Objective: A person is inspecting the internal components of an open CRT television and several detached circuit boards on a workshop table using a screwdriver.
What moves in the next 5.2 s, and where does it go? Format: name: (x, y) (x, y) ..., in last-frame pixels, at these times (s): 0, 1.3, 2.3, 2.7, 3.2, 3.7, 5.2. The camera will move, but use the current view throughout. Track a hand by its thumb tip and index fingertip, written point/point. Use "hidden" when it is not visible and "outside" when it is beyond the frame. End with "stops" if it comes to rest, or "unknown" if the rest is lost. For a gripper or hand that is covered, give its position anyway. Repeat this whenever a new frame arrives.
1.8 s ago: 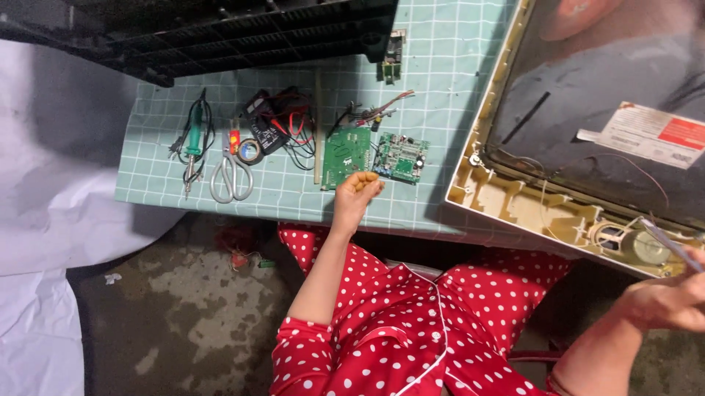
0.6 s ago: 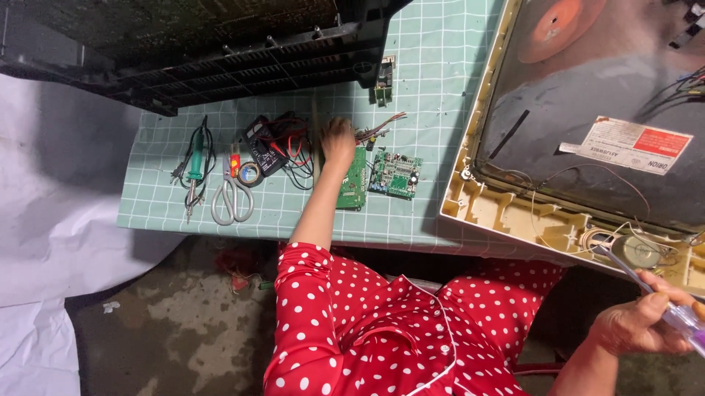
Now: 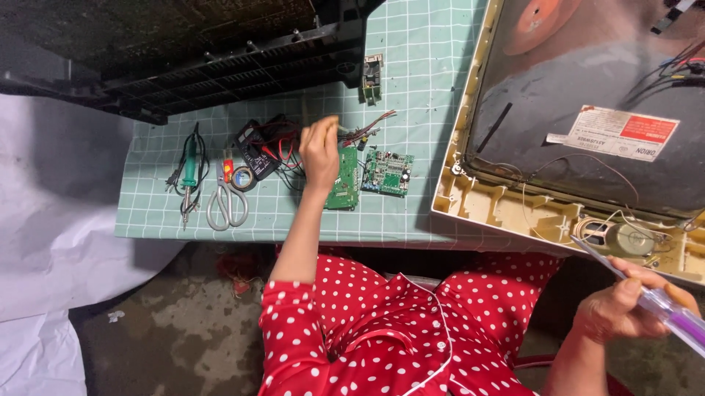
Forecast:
purple-handled screwdriver: (650, 297) (540, 250) (514, 247) (528, 256) (530, 257) (547, 255) (569, 280)
metal screw with washer: hidden (437, 238) (455, 260) (460, 259) (456, 252) (441, 241) (454, 255)
left hand: (333, 128)/(337, 121) (438, 246)/(440, 202) (456, 266)/(455, 217) (462, 264)/(461, 257) (455, 256)/(457, 253) (439, 244)/(444, 244) (450, 255)/(457, 255)
right hand: (636, 279)/(667, 288) (498, 255)/(517, 244) (473, 246)/(494, 241) (478, 247)/(503, 245) (480, 244)/(506, 246) (520, 257)/(524, 248) (543, 278)/(535, 257)

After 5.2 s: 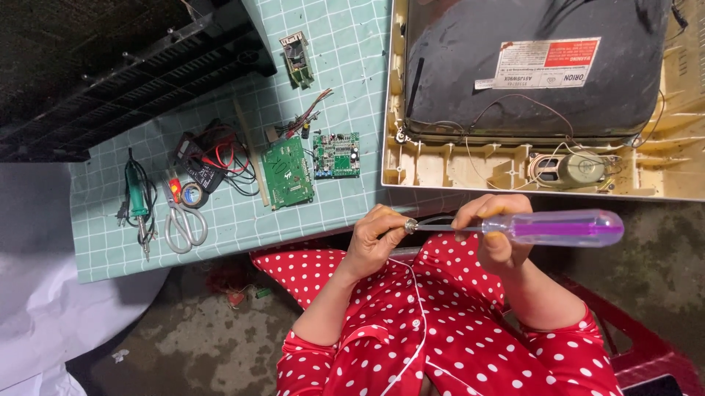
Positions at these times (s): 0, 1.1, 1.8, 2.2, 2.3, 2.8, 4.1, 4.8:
purple-handled screwdriver: (518, 228) (533, 200) outside outside outside outside outside outside
metal screw with washer: (411, 225) (424, 221) (679, 188) (682, 158) (677, 151) (657, 139) stops
left hand: (407, 227)/(413, 226) (415, 223)/(420, 217) (408, 200)/(415, 193) (413, 182)/(417, 175) (412, 180)/(417, 174) (418, 176)/(420, 170) stops
right hand: (491, 232)/(483, 212) (545, 196)/(521, 186) outside outside outside outside outside outside

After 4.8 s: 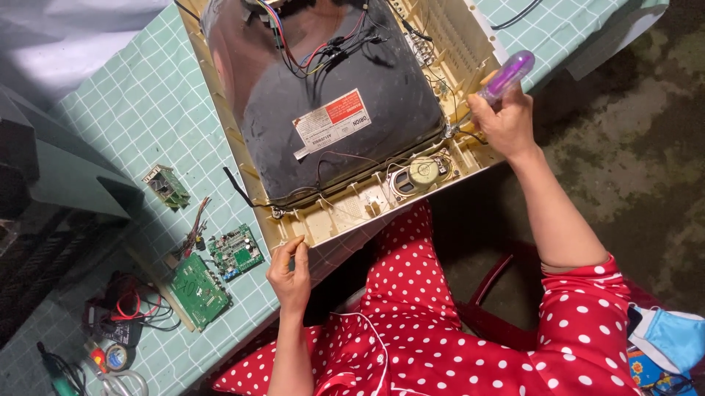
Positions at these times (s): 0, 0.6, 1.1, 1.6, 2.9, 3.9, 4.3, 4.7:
purple-handled screwdriver: (493, 90) (483, 79) (485, 82) (478, 88) (472, 84) (484, 83) (472, 84) (479, 82)
left hand: (301, 243)/(303, 238) (306, 246)/(306, 240) (291, 237)/(287, 230) (290, 231)/(284, 225) stops
right hand: (468, 94)/(481, 87) (467, 94)/(468, 81) (464, 93)/(466, 82) (456, 96)/(468, 99) (460, 47)/(468, 47) (489, 25)/(495, 35) (475, 54)/(461, 42) (470, 50)/(483, 40)

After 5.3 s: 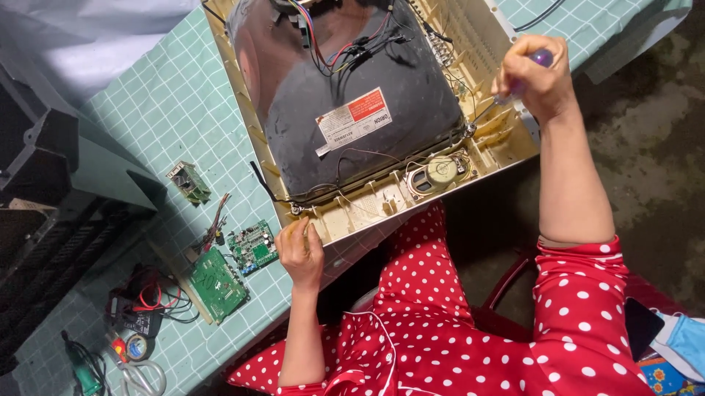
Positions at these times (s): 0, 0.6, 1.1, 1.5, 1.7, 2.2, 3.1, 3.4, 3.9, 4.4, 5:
purple-handled screwdriver: (511, 90) (493, 84) (497, 84) (504, 88) (494, 84) (493, 90) (499, 84) (488, 90) (492, 87) (501, 84) (494, 92)
left hand: (309, 226)/(306, 220) (310, 225)/(307, 219) (310, 225)/(307, 219) (310, 225)/(307, 219) (311, 225)/(308, 219) (311, 224)/(308, 218) (312, 225)/(309, 219) (312, 225)/(309, 219) (313, 225)/(309, 219) (344, 241)/(320, 226) (345, 238)/(324, 226)
right hand: (501, 59)/(507, 74) (492, 63)/(483, 61) (488, 60)/(488, 71) (503, 42)/(504, 60) (491, 48)/(490, 52) (489, 78)/(495, 82) (492, 37)/(499, 50) (472, 70)/(473, 65) (489, 70)/(482, 75) (500, 40)/(495, 56) (496, 42)/(491, 61)

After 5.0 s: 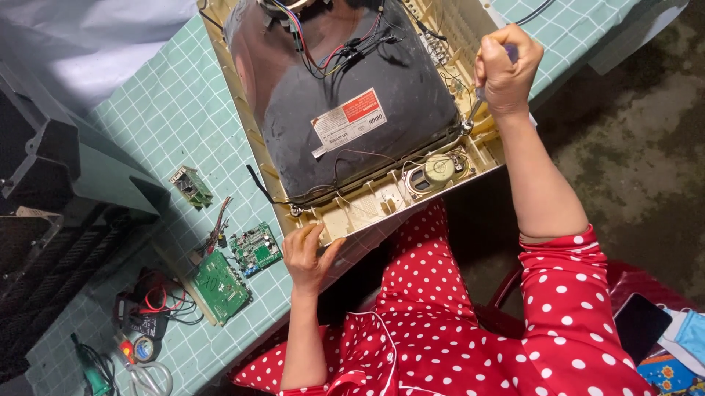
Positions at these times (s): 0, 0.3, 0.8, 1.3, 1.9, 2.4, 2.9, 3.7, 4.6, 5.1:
purple-handled screwdriver: (486, 88) (484, 85) (478, 82) (481, 85) (485, 90) (489, 88) (491, 85) (494, 74) (496, 77) (473, 95)
right hand: (485, 37)/(482, 57) (474, 36)/(475, 49) (461, 64)/(463, 71) (473, 38)/(474, 54) (473, 49)/(479, 65) (474, 57)/(475, 68) (478, 58)/(479, 75) (483, 35)/(489, 40) (488, 46)/(501, 35) (451, 107)/(449, 95)

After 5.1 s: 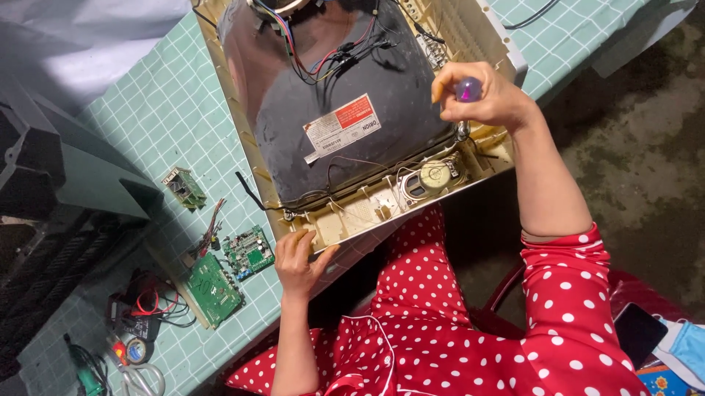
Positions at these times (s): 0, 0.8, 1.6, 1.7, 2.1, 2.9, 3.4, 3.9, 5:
purple-handled screwdriver: (466, 103) (487, 92) (489, 86) (490, 86) (480, 92) (481, 89) (478, 92) (487, 91) (482, 87)
right hand: (443, 115)/(442, 103) (484, 103)/(482, 70) (470, 70)/(508, 63) (473, 71)/(496, 68) (479, 84)/(468, 58) (457, 74)/(462, 58) (458, 57)/(467, 66) (472, 72)/(477, 63) (467, 61)/(457, 47)

